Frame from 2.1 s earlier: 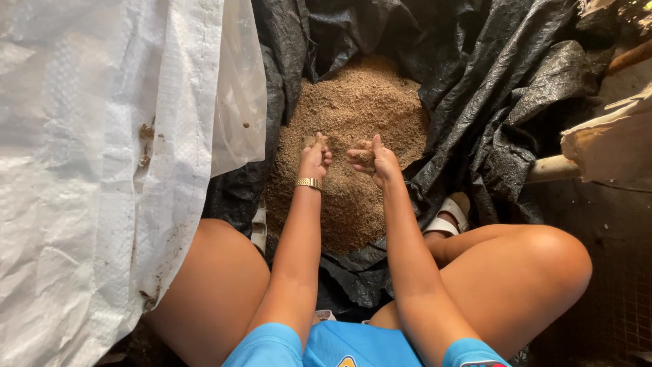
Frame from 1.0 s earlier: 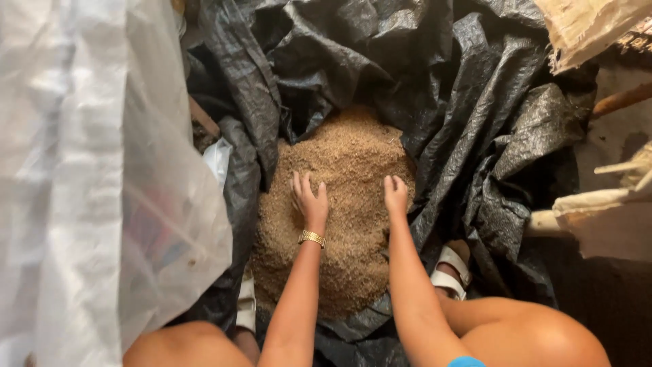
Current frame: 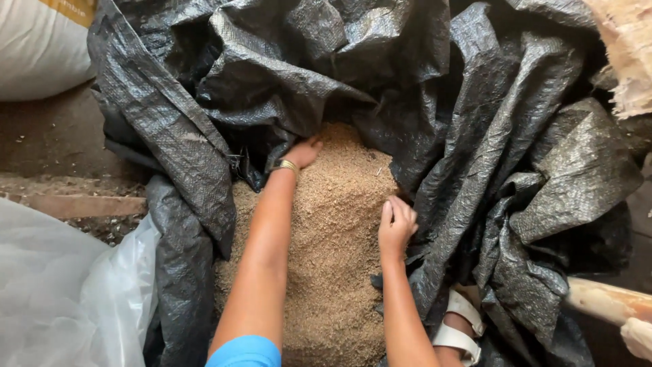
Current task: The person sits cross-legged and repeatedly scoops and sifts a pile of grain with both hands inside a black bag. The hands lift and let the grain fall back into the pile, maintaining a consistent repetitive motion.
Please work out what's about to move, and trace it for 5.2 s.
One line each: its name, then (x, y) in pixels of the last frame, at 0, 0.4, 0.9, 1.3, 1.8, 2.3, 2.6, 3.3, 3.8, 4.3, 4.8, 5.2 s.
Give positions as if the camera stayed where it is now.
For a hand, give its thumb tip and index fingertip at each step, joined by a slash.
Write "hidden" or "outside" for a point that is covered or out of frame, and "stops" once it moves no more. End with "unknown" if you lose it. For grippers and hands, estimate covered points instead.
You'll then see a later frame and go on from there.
pile of tan grain: (321, 245) (327, 244) (323, 249) (323, 264) (324, 273) (328, 311) (328, 305) (323, 285) (323, 286) (319, 265) (322, 279) (321, 271)
left hand: (324, 140)/(320, 135) (326, 124)/(310, 137) (319, 142)/(312, 146) (306, 185)/(299, 191) (320, 238)/(307, 230) (315, 289)/(321, 280) (316, 281)/(329, 276) (270, 265)/(282, 271) (263, 282)/(258, 276) (262, 263)/(246, 262) (257, 265)/(243, 278) (249, 265)/(254, 268)
right hand: (386, 204)/(388, 196) (338, 138)/(339, 132) (326, 149)/(333, 149) (344, 187)/(341, 196) (329, 240)/(342, 228) (332, 276)/(339, 265) (356, 277)/(342, 270) (359, 254)/(354, 256) (285, 306)/(289, 289) (327, 278)/(323, 248) (327, 254)/(337, 247) (332, 240)/(346, 243)

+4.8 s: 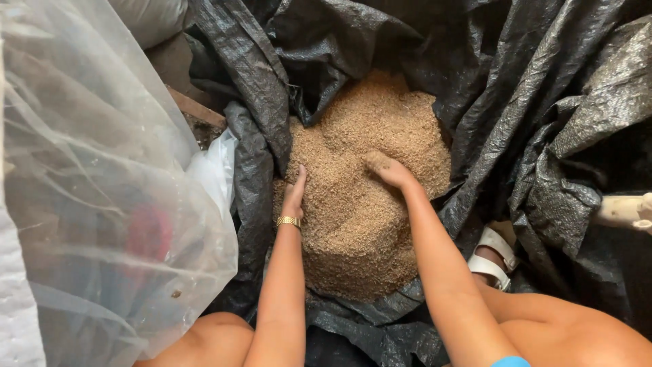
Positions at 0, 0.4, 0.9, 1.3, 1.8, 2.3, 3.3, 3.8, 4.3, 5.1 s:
pile of tan grain: (359, 186) (358, 182) (357, 181) (358, 180) (366, 174) (366, 169) (361, 189) (358, 185) (356, 186) (360, 194)
left hand: (306, 163)/(293, 185) (301, 159)/(302, 174) (312, 162)/(315, 170) (317, 162)/(322, 171) (356, 152)/(352, 144) (351, 152)/(355, 148) (297, 170)/(317, 188) (304, 203)/(301, 198) (304, 219)/(285, 224) (333, 193)/(329, 188)
right hand: (364, 160)/(373, 163) (369, 159)/(382, 169) (374, 149)/(377, 156) (376, 146)/(378, 154) (383, 140)/(391, 140) (380, 144)/(382, 142) (353, 186)/(359, 175) (337, 223)/(337, 221) (349, 195)/(357, 200) (382, 179)/(375, 171)

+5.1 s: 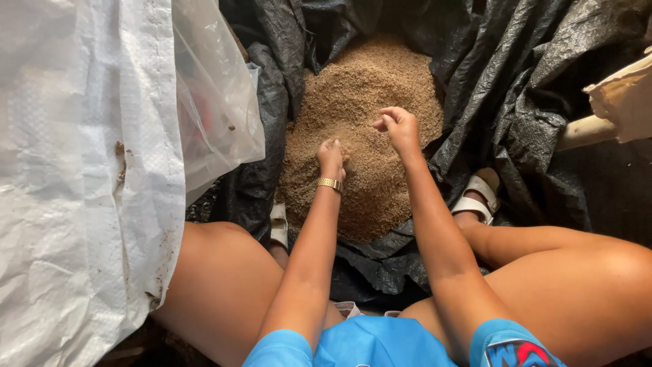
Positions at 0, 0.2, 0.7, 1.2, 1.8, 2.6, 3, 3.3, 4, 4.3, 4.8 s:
left hand: (337, 139)/(333, 137) (323, 132)/(336, 137) (300, 153)/(289, 148) (295, 161)/(283, 157) (335, 148)/(320, 139) (334, 116)/(333, 129) (358, 165)/(357, 154) (352, 158)/(352, 158) (337, 132)/(342, 151) (340, 131)/(346, 152) (336, 153)/(338, 157)
right hand: (385, 115)/(378, 109) (372, 122)/(374, 120) (350, 169)/(348, 168) (362, 129)/(372, 137) (345, 167)/(340, 145) (357, 117)/(364, 111) (368, 167)/(364, 158) (365, 157)/(366, 155) (368, 132)/(368, 129) (367, 162)/(368, 157) (365, 136)/(373, 141)

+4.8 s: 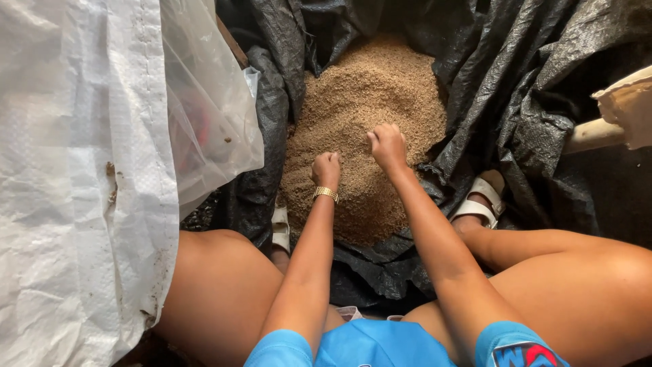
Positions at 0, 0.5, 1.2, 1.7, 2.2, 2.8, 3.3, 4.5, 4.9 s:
left hand: (337, 154)/(339, 157) (335, 163)/(329, 153) (334, 158)/(333, 162) (347, 129)/(338, 135) (335, 122)/(338, 142) (310, 173)/(298, 183) (322, 168)/(323, 178) (340, 118)/(353, 122) (349, 133)/(345, 128)
right hand: (366, 136)/(374, 141) (371, 121)/(374, 135) (377, 125)/(380, 124) (395, 139)/(396, 140) (403, 178)/(402, 183) (396, 191)/(406, 206) (386, 169)/(388, 181) (378, 129)/(374, 131) (379, 139)/(380, 131)

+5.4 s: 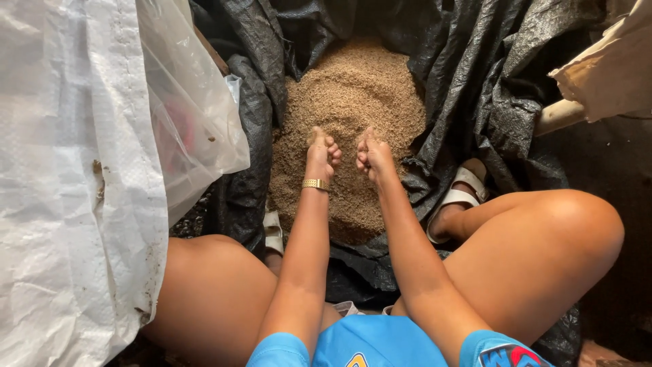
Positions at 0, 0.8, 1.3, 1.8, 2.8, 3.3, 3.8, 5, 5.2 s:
left hand: (312, 124)/(330, 142) (338, 203)/(320, 185) (355, 200)/(325, 185) (353, 148)/(344, 137) (342, 144)/(335, 131) (339, 133)/(337, 138) (309, 195)/(291, 205) (329, 135)/(326, 143) (335, 127)/(327, 128)
right hand: (370, 123)/(359, 144) (358, 202)/(373, 221) (361, 171)/(364, 194) (355, 122)/(356, 132) (357, 147)/(357, 129) (348, 141)/(355, 119) (371, 206)/(381, 229) (357, 109)/(363, 127) (345, 111)/(362, 120)

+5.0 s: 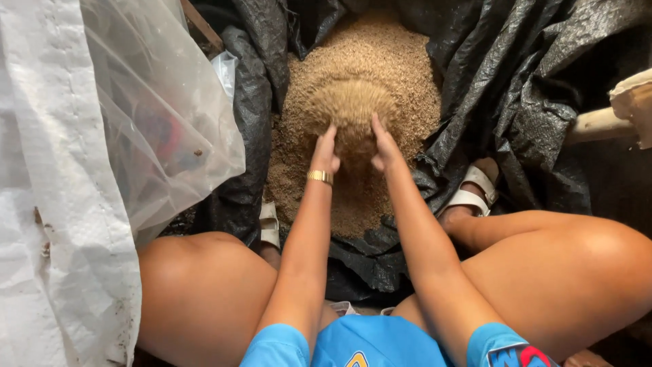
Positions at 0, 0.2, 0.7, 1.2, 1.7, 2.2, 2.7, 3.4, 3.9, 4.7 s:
left hand: (334, 124)/(330, 130) (341, 115)/(332, 114) (342, 117)/(335, 114) (341, 123)/(333, 113) (319, 114)/(342, 132) (271, 146)/(265, 151) (306, 159)/(291, 157) (345, 152)/(340, 151) (350, 137)/(356, 135) (341, 119)/(345, 130)
right hand: (369, 103)/(372, 118) (355, 103)/(372, 111) (363, 110)/(366, 108) (366, 125)/(371, 112) (347, 132)/(359, 137) (400, 160)/(410, 172) (379, 163)/(399, 167) (345, 148)/(358, 140) (372, 121)/(371, 132) (368, 127)/(369, 136)

